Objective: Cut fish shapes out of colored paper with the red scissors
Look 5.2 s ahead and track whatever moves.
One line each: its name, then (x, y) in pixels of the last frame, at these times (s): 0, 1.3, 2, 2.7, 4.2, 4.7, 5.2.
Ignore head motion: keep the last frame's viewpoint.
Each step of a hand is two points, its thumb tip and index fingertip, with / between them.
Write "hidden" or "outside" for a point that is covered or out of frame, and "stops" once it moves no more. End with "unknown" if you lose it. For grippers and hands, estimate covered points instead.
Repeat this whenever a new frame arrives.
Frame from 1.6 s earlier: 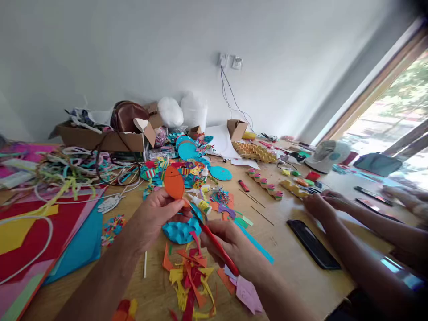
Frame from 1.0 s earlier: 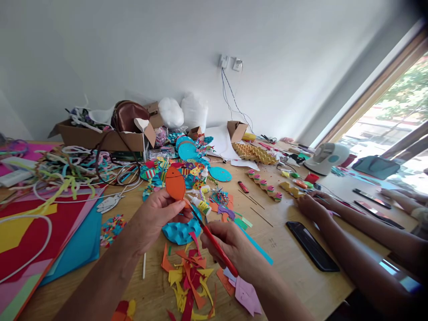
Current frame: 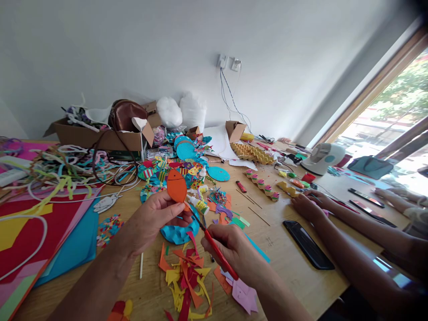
red scissors: (211, 241) (211, 244) (211, 245) (212, 243) (208, 232) (218, 215) (218, 217)
orange paper fish: (177, 189) (183, 194) (185, 198) (185, 192) (174, 202) (180, 204) (179, 200)
left hand: (192, 205)/(189, 207) (198, 211)/(193, 211) (201, 214)/(196, 215) (192, 206)/(192, 207) (190, 207)/(188, 213) (195, 210)/(189, 223) (192, 210)/(187, 220)
right hand: (198, 237)/(214, 254) (204, 242)/(219, 253) (204, 242)/(221, 253) (202, 240)/(219, 253) (192, 225)/(204, 239) (195, 217)/(204, 216) (200, 213)/(204, 220)

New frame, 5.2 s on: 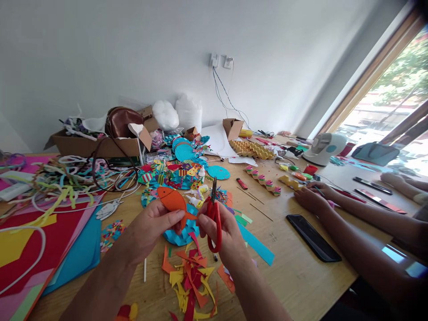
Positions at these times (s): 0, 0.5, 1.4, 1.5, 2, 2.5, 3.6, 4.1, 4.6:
red scissors: (214, 217) (203, 248) (204, 246) (203, 246) (204, 246) (205, 247) (205, 249) stops
orange paper fish: (175, 202) (175, 202) (179, 204) (179, 204) (180, 204) (180, 206) (181, 209) stops
left hand: (188, 211)/(184, 222) (189, 212)/(184, 219) (192, 212)/(189, 219) (192, 212)/(190, 218) (194, 212)/(192, 220) (195, 213)/(192, 218) (196, 212)/(194, 219) (192, 209)/(190, 217) (193, 213)/(191, 222)
right hand: (195, 214)/(201, 221) (183, 237)/(196, 253) (189, 232)/(195, 253) (190, 232)/(195, 253) (189, 233)/(199, 255) (192, 235)/(196, 255) (190, 238)/(206, 256) stops

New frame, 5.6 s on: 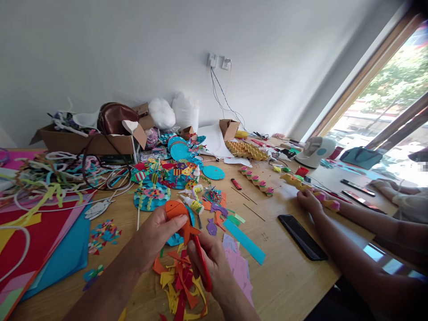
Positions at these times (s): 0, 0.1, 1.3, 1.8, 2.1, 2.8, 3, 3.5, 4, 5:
red scissors: (200, 252) (200, 252) (219, 226) (204, 231) (203, 232) (204, 237) (202, 239) (211, 232) (211, 221) (206, 217)
orange paper fish: (178, 213) (178, 213) (187, 217) (176, 226) (174, 228) (181, 222) (178, 221) (177, 221) (190, 230) (170, 213)
left hand: (189, 217)/(186, 223) (189, 216)/(185, 224) (192, 212)/(191, 219) (179, 216)/(178, 220) (176, 217)/(175, 221) (192, 224)/(191, 223) (189, 222)/(188, 222) (188, 223)/(187, 223) (197, 237)/(195, 240) (184, 221)/(179, 230)
right hand: (185, 239)/(192, 258) (186, 240)/(191, 259) (197, 231)/(204, 227) (183, 239)/(191, 236) (182, 241)/(189, 237) (183, 240)/(190, 238) (183, 240)/(190, 239) (193, 230)/(197, 231) (193, 229)/(200, 225) (183, 223)/(193, 221)

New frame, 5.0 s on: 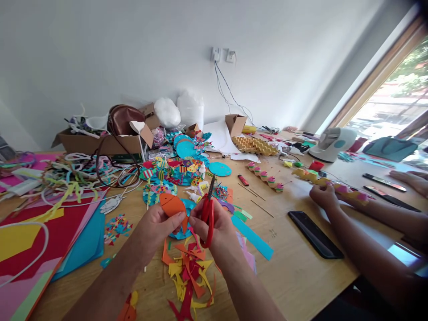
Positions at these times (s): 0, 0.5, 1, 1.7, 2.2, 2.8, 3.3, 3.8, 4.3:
red scissors: (208, 211) (201, 241) (201, 247) (204, 248) (205, 250) (205, 251) (209, 253) (210, 256) (209, 256)
orange paper fish: (174, 208) (167, 206) (169, 208) (173, 208) (174, 210) (176, 212) (179, 216) stops
left hand: (187, 215)/(182, 224) (178, 210)/(175, 221) (181, 212)/(175, 225) (186, 213)/(178, 228) (187, 216)/(179, 230) (191, 215)/(184, 228) (191, 221)/(185, 233) (194, 224)/(188, 233) (191, 219)/(186, 232)
right hand: (185, 217)/(196, 215) (182, 231)/(196, 245) (181, 240)/(200, 255) (185, 239)/(201, 257) (186, 242)/(205, 257) (188, 242)/(206, 259) (189, 244)/(201, 258) (190, 244)/(205, 262) (191, 244)/(203, 262)

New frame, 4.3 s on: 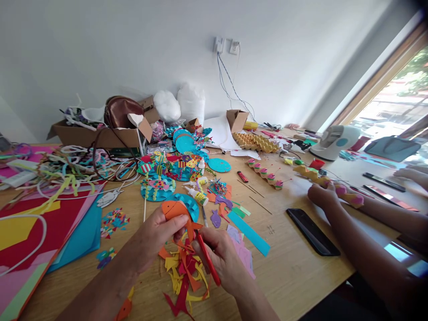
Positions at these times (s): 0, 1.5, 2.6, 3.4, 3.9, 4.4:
red scissors: (205, 252) (209, 256) (209, 206) (202, 214) (183, 227) (214, 237)
orange paper fish: (178, 213) (183, 221) (184, 228) (169, 206) (144, 254) (108, 309)
left hand: (187, 215)/(183, 228) (194, 226)/(186, 241) (185, 234)/(180, 240) (176, 205)/(175, 209) (141, 246)/(136, 247) (96, 303)/(93, 318)
right hand: (187, 239)/(199, 258) (190, 242)/(203, 259) (186, 217)/(199, 211) (177, 220)/(187, 214) (162, 241)/(173, 233) (196, 243)/(203, 244)

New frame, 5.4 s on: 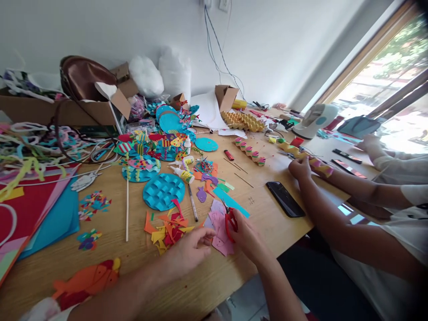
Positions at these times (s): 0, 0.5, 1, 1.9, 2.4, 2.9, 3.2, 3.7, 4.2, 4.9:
red scissors: (229, 220) (233, 222) (238, 224) (185, 168) (171, 154) (163, 159) (159, 169) (151, 212) (156, 212) (161, 214)
pink paper piece with fish outline: (221, 228) (221, 228) (220, 226) (147, 167) (120, 163) (110, 161) (98, 165) (87, 168) (100, 171) (104, 170)
left hand: (209, 253)/(222, 239) (215, 241)/(218, 223) (217, 239)/(215, 242) (165, 175)/(165, 171) (147, 170)/(147, 167) (135, 163)/(133, 174) (131, 164)/(124, 177) (128, 166)/(127, 177) (133, 168)/(137, 181) (140, 171)/(140, 181)
right hand: (230, 227)/(225, 219) (231, 226)/(231, 224) (225, 230)/(230, 227) (160, 179)/(174, 173) (143, 160)/(159, 155) (136, 165)/(151, 163) (133, 170)/(145, 173) (132, 200)/(147, 215) (135, 199)/(151, 217) (141, 201)/(158, 222)

